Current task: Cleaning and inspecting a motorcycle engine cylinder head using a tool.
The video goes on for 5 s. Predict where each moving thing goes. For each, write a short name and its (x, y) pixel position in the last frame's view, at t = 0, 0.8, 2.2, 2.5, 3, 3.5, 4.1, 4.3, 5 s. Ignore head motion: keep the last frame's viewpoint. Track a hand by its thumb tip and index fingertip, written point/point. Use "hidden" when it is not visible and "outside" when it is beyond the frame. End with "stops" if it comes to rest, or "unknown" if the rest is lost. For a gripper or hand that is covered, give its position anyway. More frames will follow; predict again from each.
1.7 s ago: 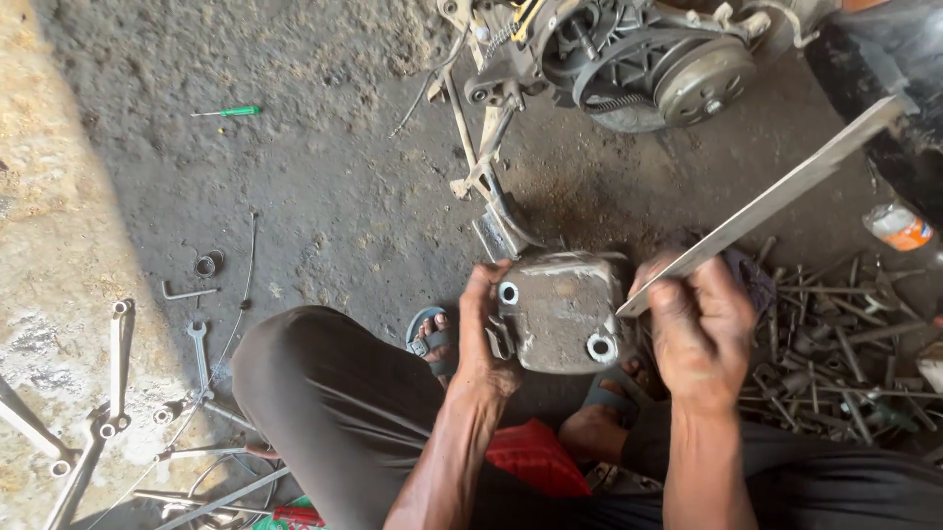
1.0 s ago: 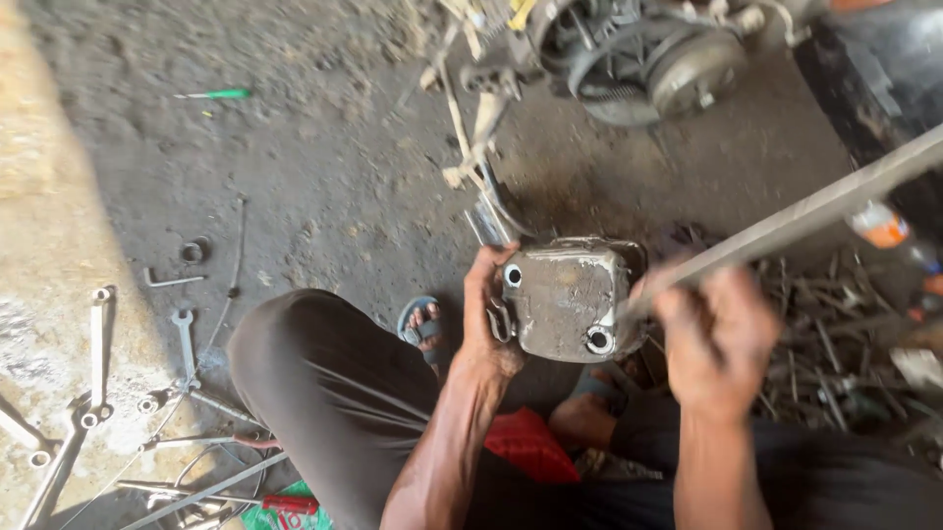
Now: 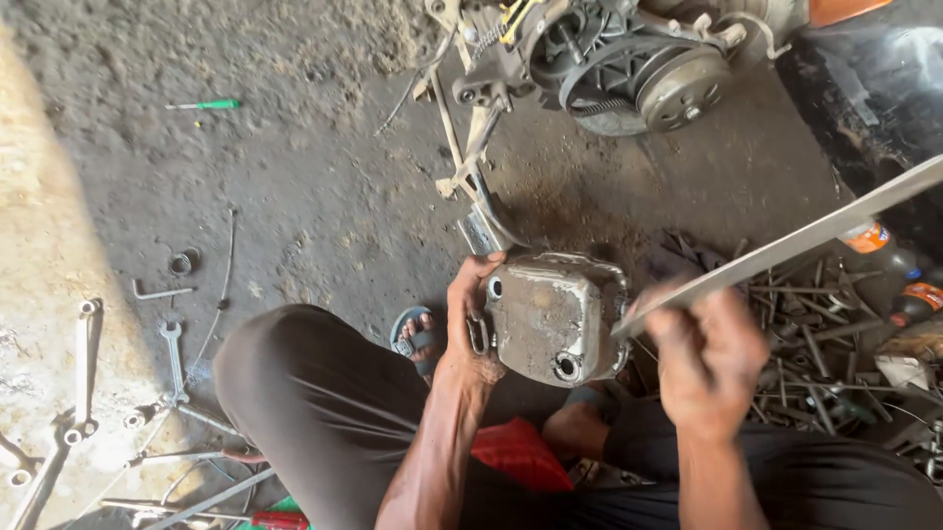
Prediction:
grimy metal cylinder head cover: (554, 317) (552, 326) (550, 274) (547, 263) (540, 265) (547, 264) (552, 270) (540, 268) (555, 274)
long flat hacksaw blade: (781, 247) (758, 265) (755, 304) (748, 327) (701, 354) (712, 266) (708, 274) (683, 296) (709, 264)
left hand: (484, 263)/(508, 255) (483, 266)/(504, 263) (472, 260)/(509, 249) (466, 260)/(507, 246) (469, 266)/(517, 249) (476, 274)/(525, 256) (483, 282)/(534, 267) (479, 279)/(529, 259) (489, 278)/(536, 262)
right hand: (665, 291)/(660, 284) (652, 316)/(658, 307) (664, 292)/(668, 302) (636, 308)/(643, 312) (615, 307)/(616, 309) (612, 281)/(612, 283) (620, 284)/(614, 298) (600, 293)/(597, 300) (619, 277)/(619, 281)

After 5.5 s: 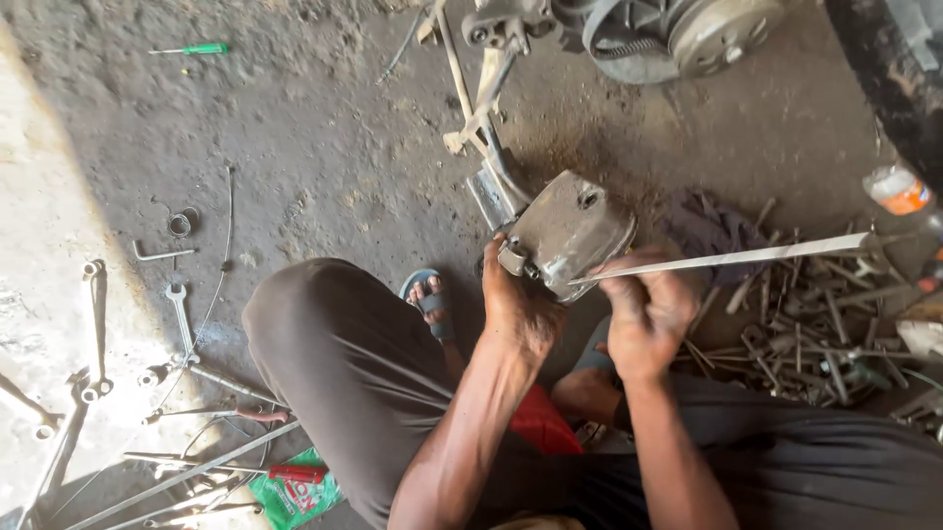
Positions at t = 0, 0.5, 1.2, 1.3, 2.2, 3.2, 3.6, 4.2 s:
grimy metal cylinder head cover: (570, 234) (567, 215) (561, 215) (557, 227) (472, 174) (550, 222) (558, 220) (547, 215)
long flat hacksaw blade: (722, 259) (694, 257) (705, 245) (699, 244) (518, 145) (733, 215) (765, 199) (740, 224)
left hand: (498, 234)/(543, 219) (494, 230)/(545, 212) (486, 228)/(534, 203) (482, 232)/(529, 211) (400, 196)/(445, 165) (483, 219)/(525, 202) (479, 220)/(522, 203) (476, 222)/(518, 208)
right hand: (629, 254)/(630, 257) (600, 268)/(602, 266) (603, 256)/(602, 257) (600, 256)/(598, 258) (506, 156)/(501, 160) (626, 230)/(628, 250) (634, 220)/(629, 246) (617, 239)/(617, 251)

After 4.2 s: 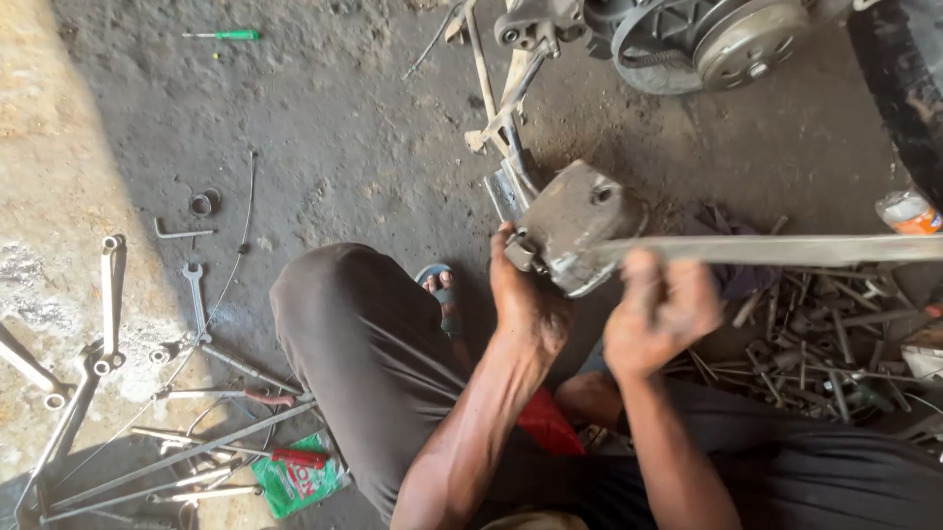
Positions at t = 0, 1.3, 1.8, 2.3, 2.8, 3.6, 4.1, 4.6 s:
grimy metal cylinder head cover: (572, 228) (576, 228) (562, 234) (563, 232) (572, 229) (569, 227) (552, 188) (552, 190)
long flat hacksaw blade: (769, 249) (798, 205) (770, 286) (756, 299) (767, 281) (744, 285) hidden hidden
left hand: (501, 231)/(543, 220) (493, 231)/(524, 226) (471, 230)/(513, 215) (468, 234)/(503, 213) (476, 238)/(502, 215) (475, 236)/(511, 216) (473, 199)/(489, 188) (447, 204)/(478, 199)
right hand: (644, 256)/(643, 268) (722, 213)/(717, 226) (667, 254)/(692, 251) (649, 275)/(675, 267) (655, 273)/(682, 263) (647, 274)/(684, 258) (561, 223)/(578, 206) unknown

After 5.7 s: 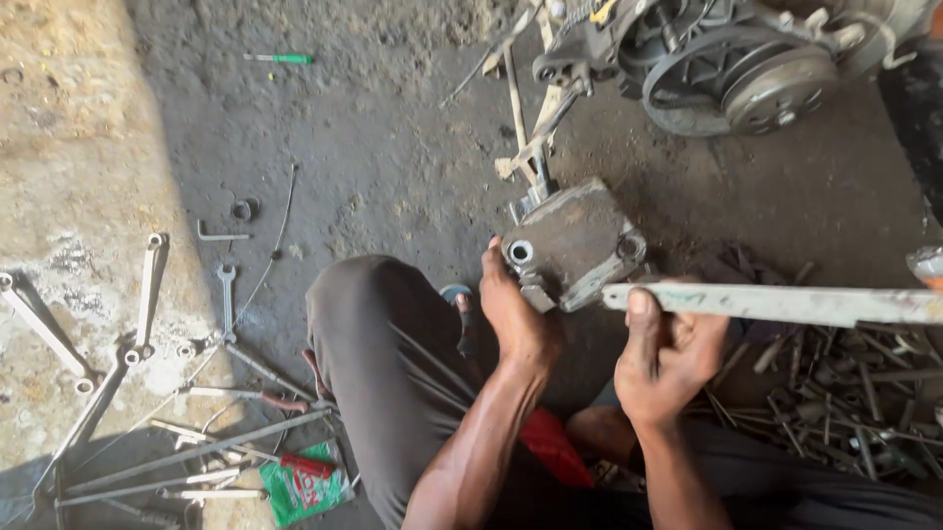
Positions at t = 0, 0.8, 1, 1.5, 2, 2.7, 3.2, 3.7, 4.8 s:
grimy metal cylinder head cover: (572, 244) (574, 240) (571, 235) (589, 237) (587, 232) (596, 248) (596, 251) (597, 250) (608, 237)
long flat hacksaw blade: (775, 303) (751, 317) (775, 307) (770, 312) (762, 304) (820, 252) (819, 275) (827, 267) (797, 291)
left hand: (491, 244)/(521, 232) (490, 239)/(522, 235) (489, 245)/(520, 237) (505, 251)/(537, 249) (506, 251)/(545, 245) (504, 248)/(533, 253) (502, 249)/(532, 231) (503, 245)/(541, 228) (513, 246)/(548, 239)
right hand: (667, 286)/(701, 268) (644, 299)/(666, 290) (669, 289)/(686, 286) (661, 294)/(685, 292) (644, 284)/(664, 285) (719, 258)/(734, 261) (717, 273)/(724, 273) (729, 263)/(742, 260) (686, 284)/(696, 281)

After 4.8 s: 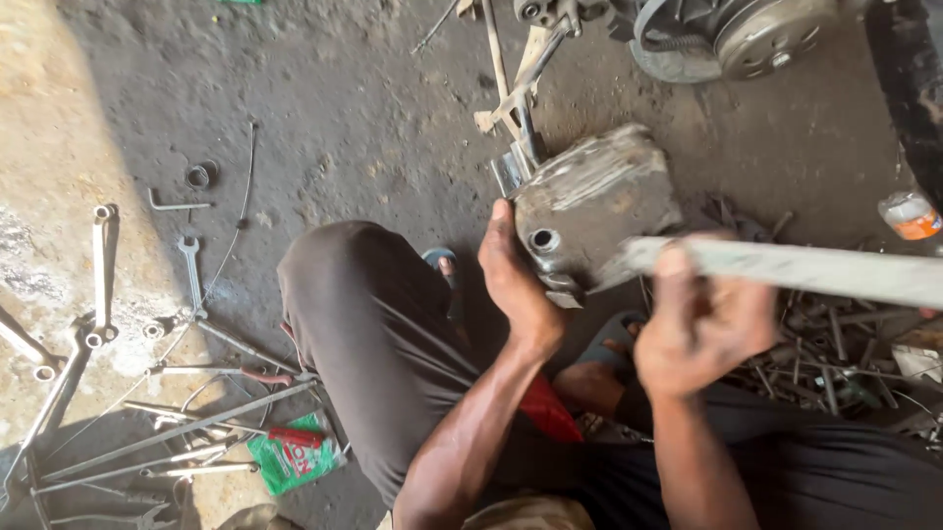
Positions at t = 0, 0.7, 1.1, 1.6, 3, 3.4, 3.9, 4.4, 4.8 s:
grimy metal cylinder head cover: (595, 211) (600, 227) (610, 233) (607, 231) (598, 227) (610, 222) (615, 230) (618, 239) (613, 240)
long flat hacksaw blade: (796, 266) (819, 264) (855, 242) (834, 266) (804, 290) (830, 256) (850, 253) (867, 273) (845, 278)
left hand: (495, 222)/(532, 213) (496, 227)/(536, 218) (499, 225)/(541, 215) (502, 225)/(540, 214) (500, 224)/(537, 217) (510, 219)/(547, 211) (510, 229)/(545, 220) (507, 241)/(543, 250) (512, 237)/(547, 246)
right hand: (681, 260)/(690, 257) (719, 253)/(725, 248) (782, 235)/(786, 238) (723, 255)/(727, 258) (690, 259)/(707, 249) (716, 242)/(729, 240) (745, 236)/(748, 240) (792, 251)/(793, 264) (744, 253)/(753, 252)

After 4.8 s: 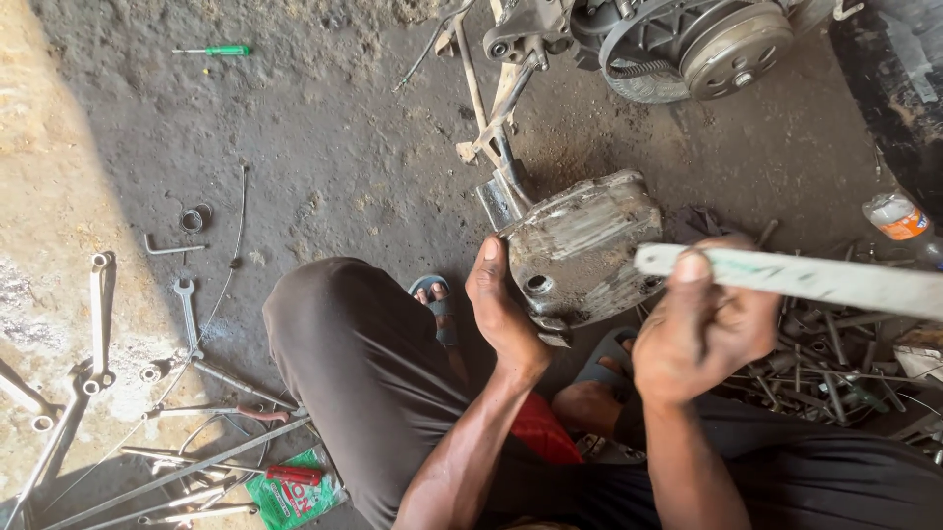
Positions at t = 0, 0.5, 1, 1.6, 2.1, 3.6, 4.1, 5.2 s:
grimy metal cylinder head cover: (584, 250) (594, 255) (602, 258) (593, 252) (589, 253) (605, 251) stops
long flat hacksaw blade: (800, 277) (812, 256) (827, 258) (795, 256) (792, 218) (810, 245) (816, 233) (772, 283)
left hand: (485, 253)/(520, 260) (494, 250)/(527, 256) (501, 248)/(527, 268) (502, 244)/(518, 270) (499, 240)/(535, 234) (509, 238)/(534, 251) (508, 237)/(534, 257) (510, 242)/(546, 248)
right hand: (704, 258)/(713, 256) (709, 252)/(714, 250) (717, 255)/(716, 254) (678, 250)/(678, 244) (666, 243)/(668, 238) (706, 258)/(698, 253) (703, 249)/(701, 241) (636, 275)/(642, 260)

